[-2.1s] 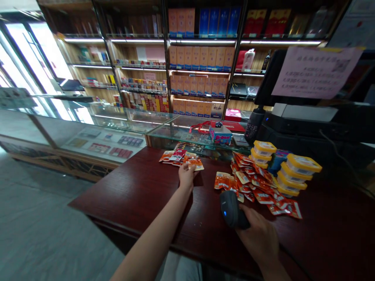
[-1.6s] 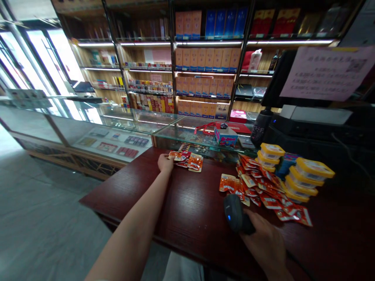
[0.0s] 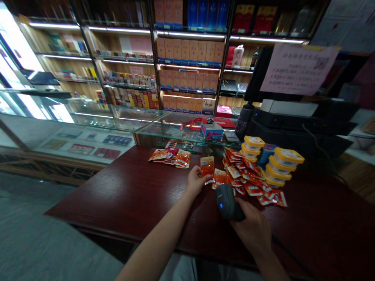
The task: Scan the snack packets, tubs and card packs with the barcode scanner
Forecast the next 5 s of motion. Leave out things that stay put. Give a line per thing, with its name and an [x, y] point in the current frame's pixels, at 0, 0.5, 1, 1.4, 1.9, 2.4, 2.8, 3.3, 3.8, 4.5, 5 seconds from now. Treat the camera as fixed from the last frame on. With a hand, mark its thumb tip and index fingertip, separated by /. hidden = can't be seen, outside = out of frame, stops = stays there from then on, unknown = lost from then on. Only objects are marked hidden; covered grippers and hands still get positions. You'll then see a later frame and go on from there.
black handheld barcode scanner: [227, 202] [228, 193] [233, 200] [239, 213] [241, 212] [239, 211] [239, 210] [238, 210] [238, 210] [230, 197] [231, 200]
orange snack packet: [207, 167] [206, 167] [205, 167] [204, 166] [161, 154] stops
orange snack packet: [221, 178] [221, 178] [221, 178] [221, 178] [221, 178] [221, 178] [221, 178] [229, 175] [209, 166] [204, 168] [205, 168]
left hand: [213, 177]/[204, 173] [211, 175]/[206, 172] [210, 174]/[202, 172] [206, 172]/[200, 171] [166, 159]/[161, 156] [172, 153]/[169, 153] [183, 159]/[184, 156] [226, 185]/[214, 175] [210, 174]/[202, 168] [209, 177]/[204, 169] [208, 177]/[205, 170]
right hand: [234, 212]/[233, 199] [224, 203]/[224, 191] [233, 215]/[232, 203] [250, 222]/[244, 209] [247, 222]/[247, 209] [248, 221]/[246, 208] [250, 220]/[245, 207] [251, 219]/[245, 207] [251, 221]/[244, 207] [227, 208]/[226, 194] [234, 212]/[232, 200]

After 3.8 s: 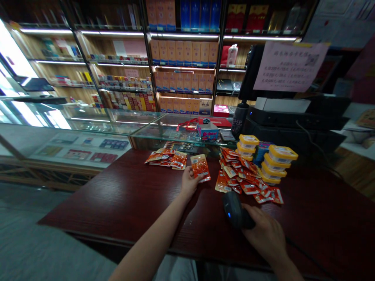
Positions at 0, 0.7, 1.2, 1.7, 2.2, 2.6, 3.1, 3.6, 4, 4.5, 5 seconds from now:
black handheld barcode scanner: [234, 210] [225, 197] [227, 200] [233, 208] [234, 210] [234, 211] [232, 210] [232, 209] [232, 210] [231, 206] [232, 206]
orange snack packet: [200, 168] [198, 170] [199, 170] [197, 172] [160, 177] [148, 174] [146, 172] [150, 171] stops
orange snack packet: [223, 182] [223, 182] [223, 182] [223, 182] [223, 182] [223, 182] [223, 182] [224, 179] [215, 182] [198, 170] [196, 168]
left hand: [205, 175]/[198, 169] [205, 178]/[201, 170] [205, 178]/[201, 171] [199, 174]/[194, 172] [156, 173]/[157, 167] [163, 181]/[161, 181] [174, 178]/[171, 172] [227, 185]/[220, 177] [211, 188]/[206, 182] [201, 177]/[193, 178] [198, 175]/[191, 177]
right hand: [247, 221]/[240, 207] [222, 209]/[221, 195] [229, 212]/[228, 200] [244, 219]/[238, 207] [244, 220]/[240, 206] [244, 219]/[239, 208] [244, 219]/[238, 207] [245, 219]/[240, 207] [244, 220]/[240, 208] [240, 217]/[236, 205] [233, 220]/[231, 209]

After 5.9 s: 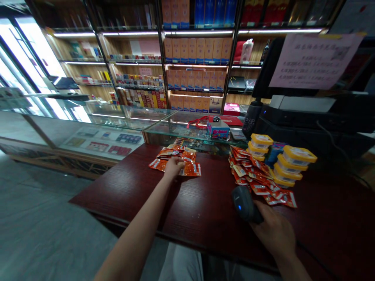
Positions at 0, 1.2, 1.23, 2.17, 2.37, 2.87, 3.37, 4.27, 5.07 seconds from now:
black handheld barcode scanner: [244, 204] [244, 203] [245, 203] [242, 202] [243, 203] [244, 200] [246, 188] [239, 181] [244, 204]
orange snack packet: [189, 169] [177, 168] stops
orange snack packet: hidden hidden hidden hidden [239, 146] [217, 158] [217, 159] [218, 160] [205, 156]
left hand: [186, 164]/[185, 161] [206, 173]/[207, 165] [209, 173]/[210, 164] unknown
right hand: [253, 215]/[252, 203] [255, 214]/[253, 203] [255, 214]/[253, 203] [255, 215]/[251, 203] [254, 215]/[251, 203] [252, 211]/[249, 199] [238, 197]/[240, 194] [233, 189]/[234, 186] [254, 213]/[251, 202]

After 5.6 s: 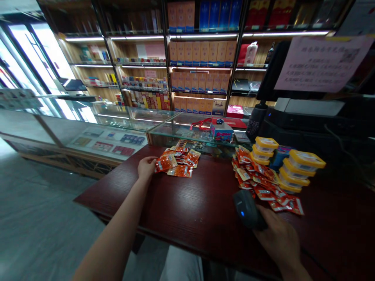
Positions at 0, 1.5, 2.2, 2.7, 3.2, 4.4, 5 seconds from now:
black handheld barcode scanner: [247, 210] [246, 208] [246, 207] [246, 194] hidden [247, 209] [246, 207]
orange snack packet: hidden [242, 155] [226, 156] [217, 167] [218, 167] [183, 164] [183, 165]
left hand: [156, 160]/[157, 158] [234, 157]/[234, 155] [229, 163]/[219, 165] [220, 175]/[212, 176] [219, 176]/[212, 177] [185, 169]/[183, 165] [187, 171]/[190, 167]
right hand: [257, 219]/[255, 207] [258, 219]/[254, 207] [259, 220]/[254, 206] [242, 204]/[242, 192] unknown

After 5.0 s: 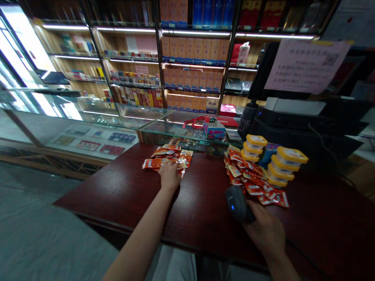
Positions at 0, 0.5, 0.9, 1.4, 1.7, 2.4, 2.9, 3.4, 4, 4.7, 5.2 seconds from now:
black handheld barcode scanner: [237, 204] [236, 203] [234, 202] [235, 202] [235, 202] [239, 189] [239, 202] [236, 206] stops
orange snack packet: hidden [235, 151] [235, 151] [228, 149] [213, 159] [212, 163] [211, 164] [177, 149] [161, 157] hidden hidden
left hand: [179, 170]/[182, 166] [228, 158]/[226, 159] [238, 154]/[231, 155] [229, 153]/[226, 151] [214, 167]/[209, 167] [212, 172]/[207, 173] [211, 170]/[208, 169] [177, 154]/[177, 153] [160, 158]/[157, 154] [166, 165]/[171, 162] [216, 165]/[219, 162]
right hand: [247, 214]/[245, 203] [247, 213]/[242, 202] [247, 215]/[242, 202] [248, 214]/[241, 202] [248, 214]/[242, 203] [231, 197]/[233, 194] [247, 211]/[244, 200] [246, 216]/[243, 204] stops

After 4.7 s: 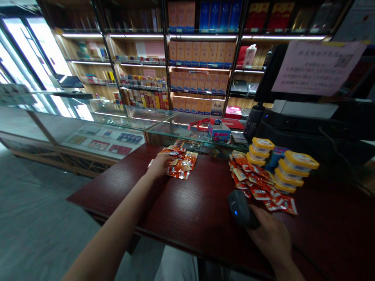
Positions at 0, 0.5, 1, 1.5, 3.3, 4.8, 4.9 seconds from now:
orange snack packet: hidden [240, 157] [242, 157] [218, 167] [181, 155] hidden hidden
left hand: [172, 165]/[176, 163] [221, 167]/[224, 164] [244, 162]/[239, 165] [221, 174]/[215, 175] [182, 154]/[180, 152] [249, 168]/[244, 170] [249, 168]/[245, 170]

